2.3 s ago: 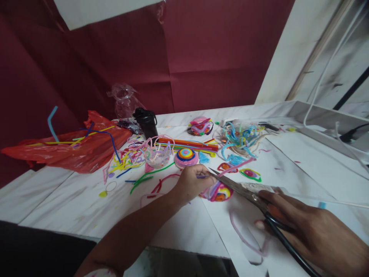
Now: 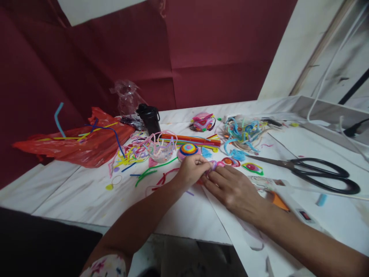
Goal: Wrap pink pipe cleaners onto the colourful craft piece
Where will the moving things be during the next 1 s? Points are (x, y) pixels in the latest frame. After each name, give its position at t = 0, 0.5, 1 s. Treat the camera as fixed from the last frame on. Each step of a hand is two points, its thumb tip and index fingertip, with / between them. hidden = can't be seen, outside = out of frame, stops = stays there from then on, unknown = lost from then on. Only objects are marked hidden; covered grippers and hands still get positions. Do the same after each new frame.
pink pipe cleaner: hidden (218, 182) (251, 184)
left hand: (214, 164)/(208, 167) (205, 155)/(203, 161) (206, 153)/(202, 157)
right hand: (208, 182)/(205, 183) (231, 191)/(219, 188) (253, 181)/(253, 189)

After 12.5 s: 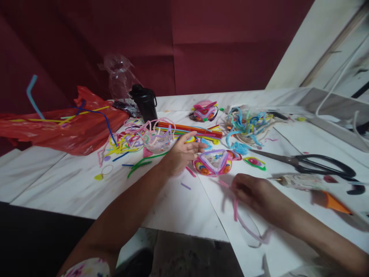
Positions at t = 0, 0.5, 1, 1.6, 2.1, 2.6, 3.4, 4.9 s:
pink pipe cleaner: (233, 192) (227, 166) (231, 161) (222, 170) (222, 171) (221, 171) (218, 170) (216, 166)
left hand: (200, 158)/(197, 132) (201, 159)/(200, 136) (203, 157)/(202, 140) (202, 156)/(207, 156) (200, 156)/(210, 159) (200, 154)/(208, 159) (199, 154)/(210, 158) (209, 163)/(208, 151)
right hand: (232, 187)/(237, 195) (234, 162)/(236, 159) (235, 160)/(240, 162) (222, 163)/(234, 171) (222, 165)/(230, 171) (225, 164)/(234, 165) (222, 165)/(228, 162) (220, 163)/(223, 161)

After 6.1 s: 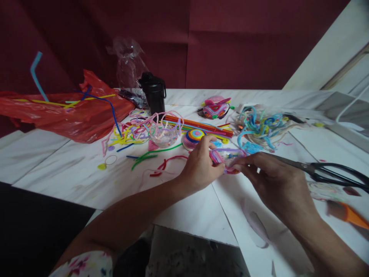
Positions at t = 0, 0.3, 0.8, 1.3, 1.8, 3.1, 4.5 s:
colourful pipe cleaner craft piece with triangular opening: (225, 161) (226, 160) (225, 160) (226, 161) (226, 162) (229, 163) (233, 162)
pink pipe cleaner: (225, 167) (223, 164) (221, 161) (221, 163) (221, 163) (223, 166) (229, 167)
left hand: (222, 165)/(217, 141) (222, 165)/(217, 141) (225, 166)/(218, 141) (226, 167)/(221, 141) (227, 168)/(221, 141) (223, 166)/(224, 155) (221, 166)/(224, 155)
right hand: (240, 165)/(236, 166) (234, 160)/(232, 162) (228, 159)/(229, 159) (230, 157)/(229, 159) (232, 156)/(233, 158) (237, 156)/(237, 156) (242, 159)/(248, 154)

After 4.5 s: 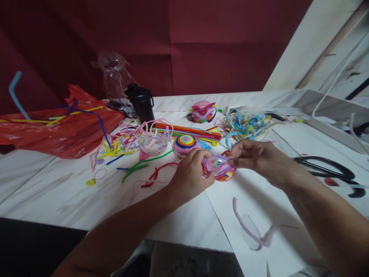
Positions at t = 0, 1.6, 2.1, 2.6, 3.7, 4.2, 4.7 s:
colourful pipe cleaner craft piece with triangular opening: (220, 167) (223, 177) (221, 177) (228, 179) stops
pink pipe cleaner: (216, 172) (221, 180) (218, 180) (226, 183) (224, 180) (225, 181) (227, 179)
left hand: (210, 172)/(211, 160) (217, 174)/(213, 161) (218, 177)/(211, 160) (224, 178)/(214, 154) (218, 181)/(225, 167) (217, 182)/(233, 171) (217, 181)/(232, 171)

